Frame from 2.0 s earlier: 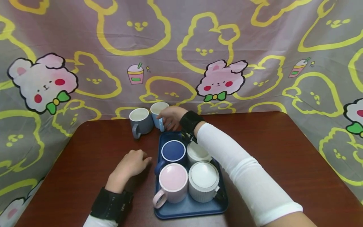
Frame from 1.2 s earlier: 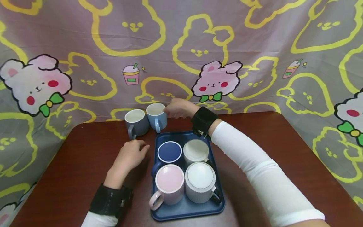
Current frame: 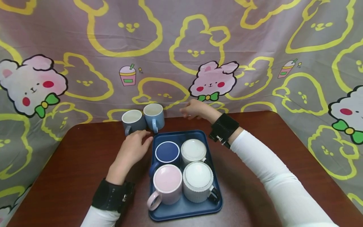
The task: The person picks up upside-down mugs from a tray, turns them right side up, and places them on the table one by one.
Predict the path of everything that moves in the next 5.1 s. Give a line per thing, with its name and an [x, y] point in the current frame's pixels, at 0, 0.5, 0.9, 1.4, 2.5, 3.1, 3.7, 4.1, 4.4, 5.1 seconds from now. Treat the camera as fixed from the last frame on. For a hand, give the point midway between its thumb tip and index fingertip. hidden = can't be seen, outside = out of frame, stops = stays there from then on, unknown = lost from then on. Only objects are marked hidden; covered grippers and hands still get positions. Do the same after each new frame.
white ribbed mug with black handle: [193, 153] [193, 153] [193, 153] [193, 153] [193, 153] [193, 153] [195, 151] [194, 149] [195, 148] [195, 141]
left hand: [145, 134] [151, 132] [155, 132] [159, 132] [165, 133] [167, 134] [166, 134] [167, 134] [167, 134] [170, 130]
right hand: [174, 113] [181, 116] [185, 122] [189, 127] [198, 149] [196, 160] [197, 159] [196, 158] [196, 156] [197, 147]

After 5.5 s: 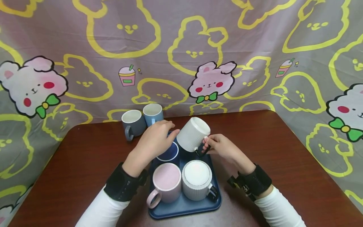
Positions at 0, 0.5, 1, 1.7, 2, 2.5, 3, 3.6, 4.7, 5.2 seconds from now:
white ribbed mug with black handle: [193, 134] [195, 126] [196, 118] [195, 110] [194, 105] [195, 102] [194, 101] [197, 99] stops
left hand: [170, 128] [171, 127] [173, 126] [182, 127] [185, 127] [187, 124] [183, 121] [182, 114] [178, 109] [178, 108]
right hand: [195, 141] [197, 134] [197, 128] [197, 121] [197, 118] [195, 116] [193, 115] stops

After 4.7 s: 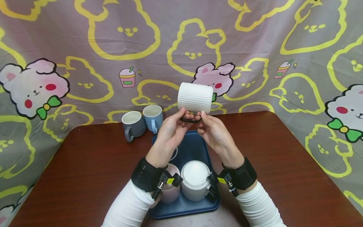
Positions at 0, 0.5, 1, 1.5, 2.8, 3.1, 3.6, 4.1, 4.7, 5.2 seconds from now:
white ribbed mug with black handle: [195, 98] [196, 98] [196, 98] [193, 97] [183, 102] [182, 103] [178, 106] [177, 108] [177, 112] [177, 113]
left hand: [177, 110] [177, 109] [176, 108] [176, 105] [170, 103] [168, 103] [166, 102] [167, 103] [168, 106] [167, 108]
right hand: [191, 115] [192, 114] [191, 114] [192, 115] [202, 124] [206, 129] [210, 130] [212, 130] [214, 131] [215, 133]

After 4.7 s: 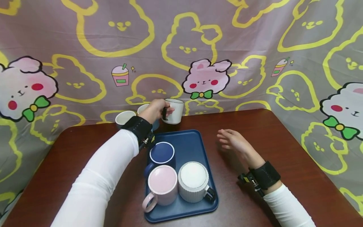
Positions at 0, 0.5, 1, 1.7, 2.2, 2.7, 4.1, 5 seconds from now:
white ribbed mug with black handle: [173, 111] [173, 112] [172, 113] [171, 114] [169, 114] stops

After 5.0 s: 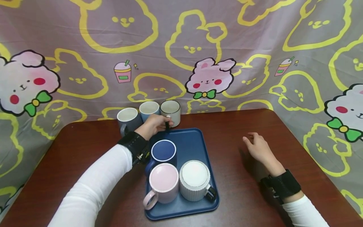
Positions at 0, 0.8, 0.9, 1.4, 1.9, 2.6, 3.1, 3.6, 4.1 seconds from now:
left hand: [164, 119] [162, 119] [160, 118] [153, 121] [149, 132] [143, 143] [142, 150] [145, 160] [147, 164]
right hand: [236, 134] [233, 133] [232, 133] [224, 131] [219, 131] [212, 131] [209, 131] [205, 131] [201, 131]

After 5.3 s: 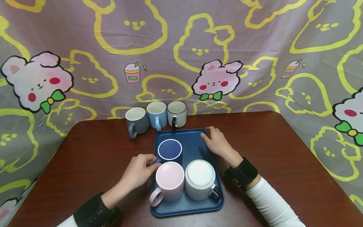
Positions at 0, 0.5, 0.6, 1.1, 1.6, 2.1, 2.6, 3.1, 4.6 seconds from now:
dark blue mug: [170, 153] [169, 150] [169, 149] [170, 141] [171, 135] [172, 127] [174, 118] [178, 112] [189, 101]
left hand: [154, 161] [153, 159] [154, 158] [154, 149] [156, 144] [157, 137] [160, 130] [163, 123] [177, 115]
right hand: [195, 131] [192, 129] [191, 129] [189, 128] [188, 128] [186, 127] [185, 127] [180, 127] [185, 116]

